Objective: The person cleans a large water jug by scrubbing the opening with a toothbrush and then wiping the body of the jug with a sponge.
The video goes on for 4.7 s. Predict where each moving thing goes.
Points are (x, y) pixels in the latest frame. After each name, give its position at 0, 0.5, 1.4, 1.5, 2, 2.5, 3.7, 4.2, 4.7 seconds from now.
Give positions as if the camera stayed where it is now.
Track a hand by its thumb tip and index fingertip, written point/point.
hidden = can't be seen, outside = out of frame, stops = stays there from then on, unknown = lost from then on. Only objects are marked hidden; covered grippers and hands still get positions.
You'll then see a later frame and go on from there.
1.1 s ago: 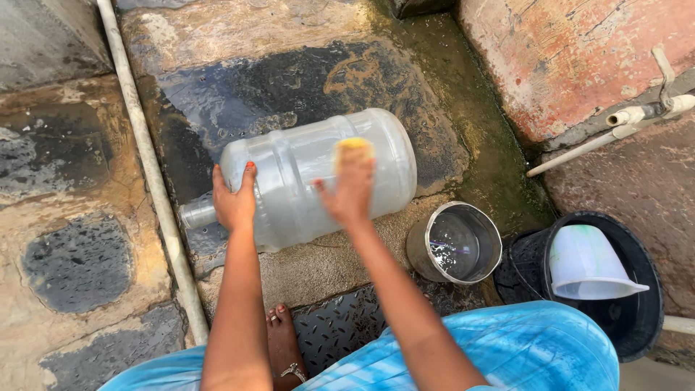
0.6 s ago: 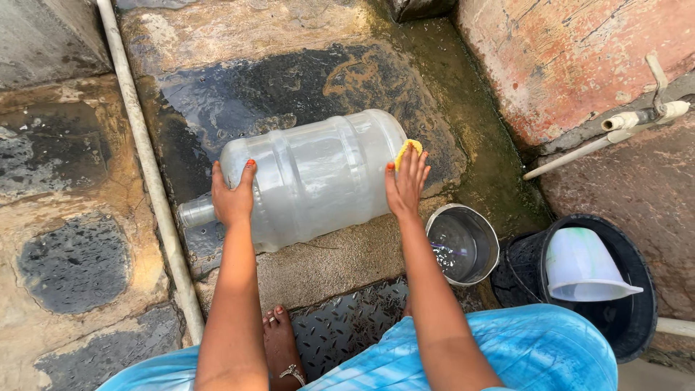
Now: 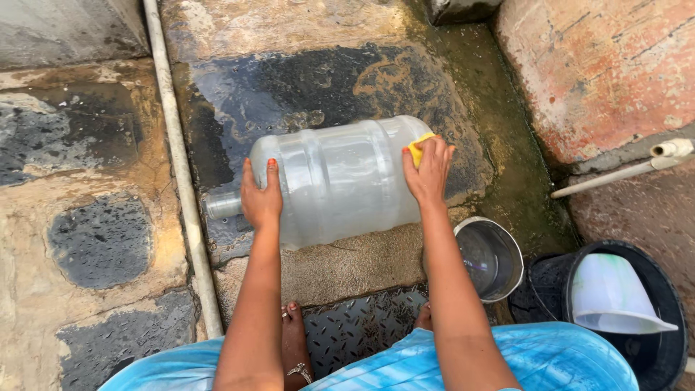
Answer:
yellow sponge: (421, 148) (307, 133) (309, 149) (371, 144) (435, 164) (290, 167) (288, 160) (428, 164) (412, 174)
left hand: (274, 163)/(245, 161) (267, 163)/(245, 158) (260, 163)/(246, 159) (259, 162)/(244, 159) (272, 174)/(239, 166) (269, 165)/(242, 158) (264, 158)/(244, 148) (266, 154)/(248, 143) (255, 154)/(243, 146)
right hand: (402, 149)/(408, 146) (267, 139)/(271, 122) (295, 174)/(303, 140) (352, 163)/(367, 132) (413, 156)/(434, 165) (272, 203)/(284, 163) (278, 195)/(279, 161) (388, 173)/(424, 155) (377, 192)/(405, 169)

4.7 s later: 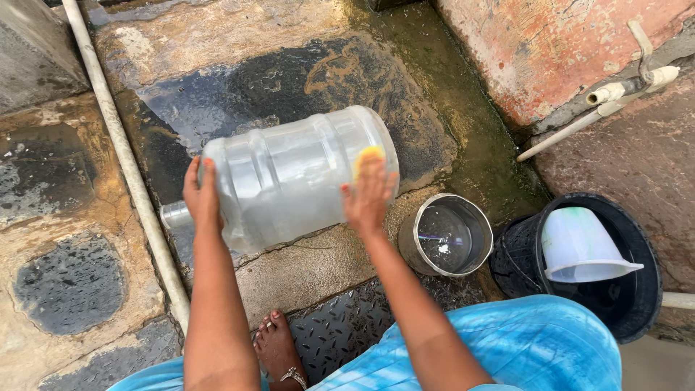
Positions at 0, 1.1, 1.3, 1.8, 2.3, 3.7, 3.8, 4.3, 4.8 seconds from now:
large clear plastic water jug: (293, 181) (298, 188) (288, 189) (292, 185) (299, 187) (297, 198) (298, 198) (294, 194) (301, 207)
yellow sponge: (369, 161) (256, 166) (381, 133) (284, 177) (404, 153) (363, 165) (378, 160) (347, 180) (389, 148)
left hand: (209, 166)/(197, 160) (219, 184)/(196, 174) (216, 182)/(195, 174) (216, 177)/(195, 168) (216, 186)/(200, 179) (226, 178)/(204, 176) (226, 177)/(205, 175) (211, 174)/(200, 172) (224, 185)/(202, 182)
right hand: (338, 185)/(362, 158) (248, 207)/(259, 164) (356, 148)/(380, 123) (277, 224)/(286, 178) (377, 149)/(397, 153) (333, 195)/(360, 157) (348, 181)/(377, 150) (329, 202)/(348, 169) (377, 150)/(395, 146)

